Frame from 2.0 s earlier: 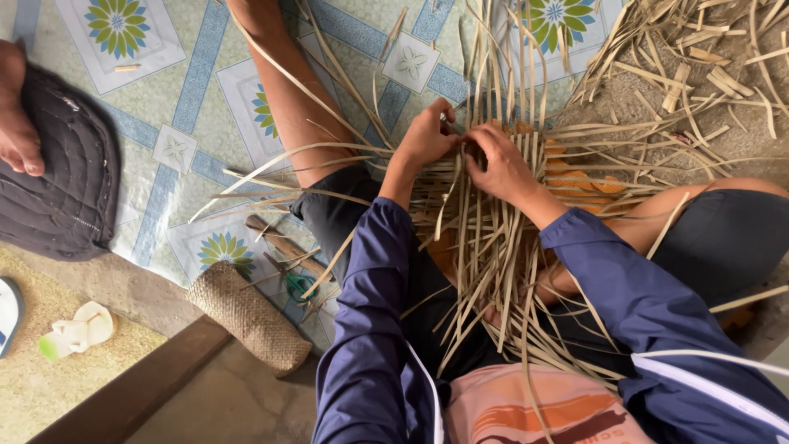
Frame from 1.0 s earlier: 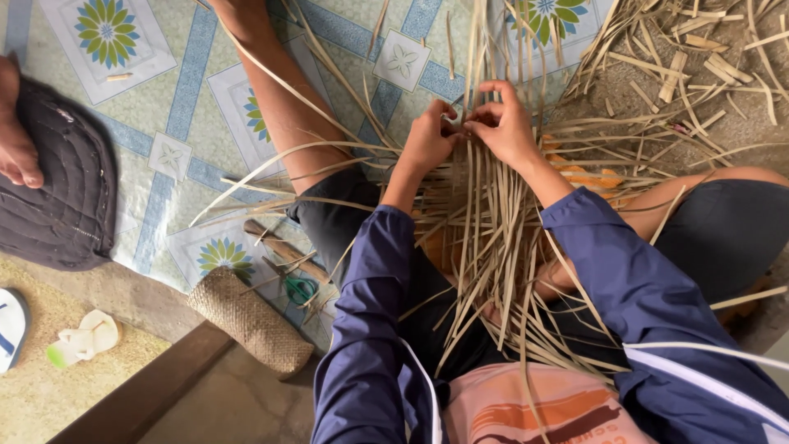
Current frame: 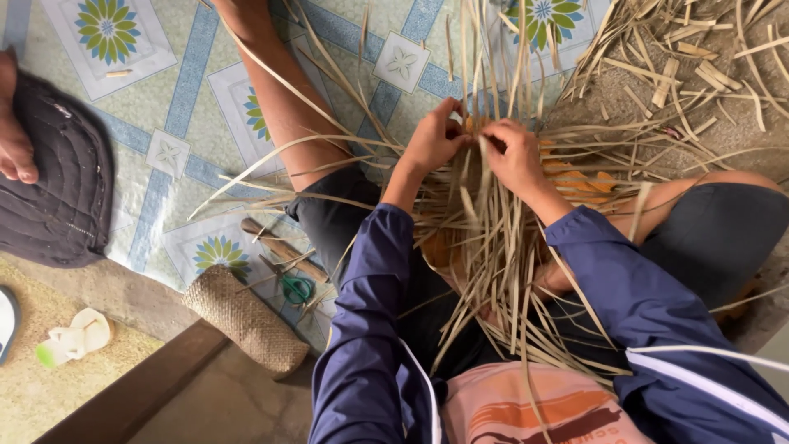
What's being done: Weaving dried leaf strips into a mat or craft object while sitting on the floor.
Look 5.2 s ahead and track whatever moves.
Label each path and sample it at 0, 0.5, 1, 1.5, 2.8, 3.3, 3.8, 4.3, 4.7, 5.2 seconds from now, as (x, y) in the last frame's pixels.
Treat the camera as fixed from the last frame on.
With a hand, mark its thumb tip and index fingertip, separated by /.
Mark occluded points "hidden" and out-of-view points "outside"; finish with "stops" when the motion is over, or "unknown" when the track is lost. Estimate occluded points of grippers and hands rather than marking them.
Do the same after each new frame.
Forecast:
left hand: (472, 143)/(466, 116) (473, 144)/(473, 139) (475, 145)/(460, 155) (476, 151)/(468, 151) (480, 154)/(476, 150) (479, 147)/(480, 148) (484, 156)/(479, 152) (494, 159)/(475, 157) (486, 152)/(477, 149) (487, 139)/(466, 152)
right hand: (479, 137)/(477, 134) (475, 134)/(480, 120) (486, 156)/(477, 143) (482, 130)/(482, 125) (489, 136)/(485, 132) (488, 162)/(489, 159) (495, 174)/(491, 148) (492, 136)/(496, 132) (522, 90)/(523, 96) (576, 51)/(567, 32)

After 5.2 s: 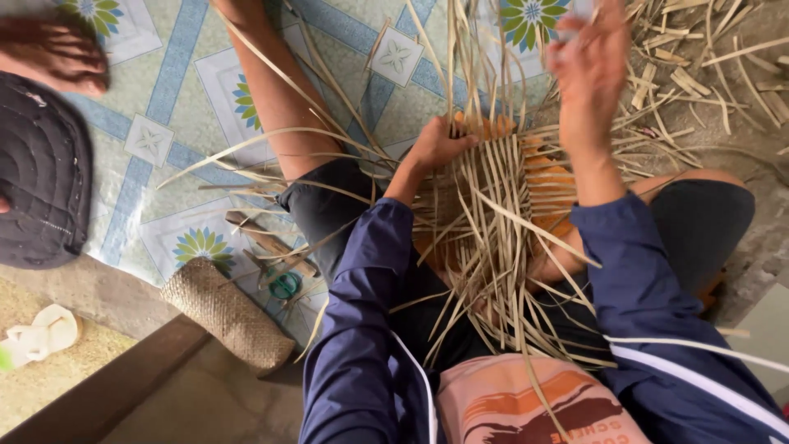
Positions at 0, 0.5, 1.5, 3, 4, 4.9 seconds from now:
partly woven mat of dried leaf strips: (486, 195) (481, 190) (487, 186) (489, 194) (495, 175) (481, 187)
left hand: (482, 136)/(460, 148) (449, 99)/(447, 93) (489, 138)/(475, 133) (514, 114)/(507, 109) (470, 118)/(458, 84) (519, 134)/(513, 138)
right hand: (575, 51)/(566, 33) (439, 227)/(424, 202) (438, 233)/(425, 205) (434, 235)/(426, 206) (542, 183)/(548, 176) (528, 157)/(526, 152)

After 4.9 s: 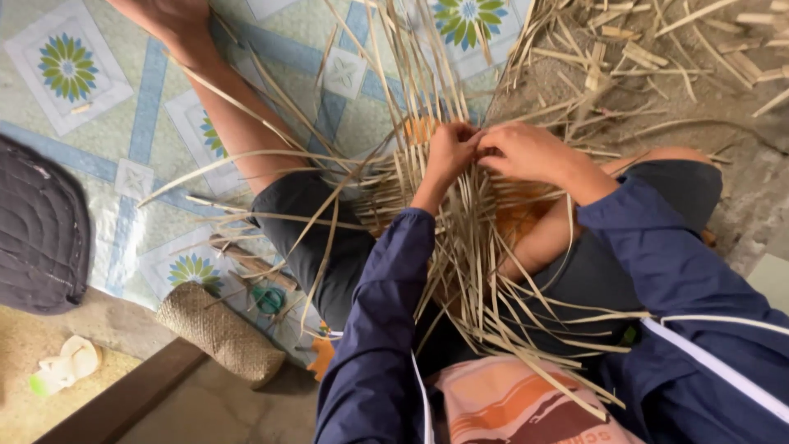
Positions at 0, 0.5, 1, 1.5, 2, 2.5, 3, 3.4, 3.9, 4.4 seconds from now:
left hand: (482, 134)/(479, 139) (489, 126)/(481, 128) (458, 131)/(453, 138) (442, 137)/(441, 137) (342, 167)/(342, 162) (343, 163)/(345, 164) (344, 163)/(346, 164) stops
right hand: (488, 158)/(487, 153) (495, 146)/(491, 145) (481, 124)/(473, 113) (475, 120)/(479, 119) (528, 170)/(531, 169) (532, 193)/(528, 180) (537, 193)/(522, 161) (537, 183)/(521, 158) (528, 162)/(509, 123) (522, 160)/(505, 107)

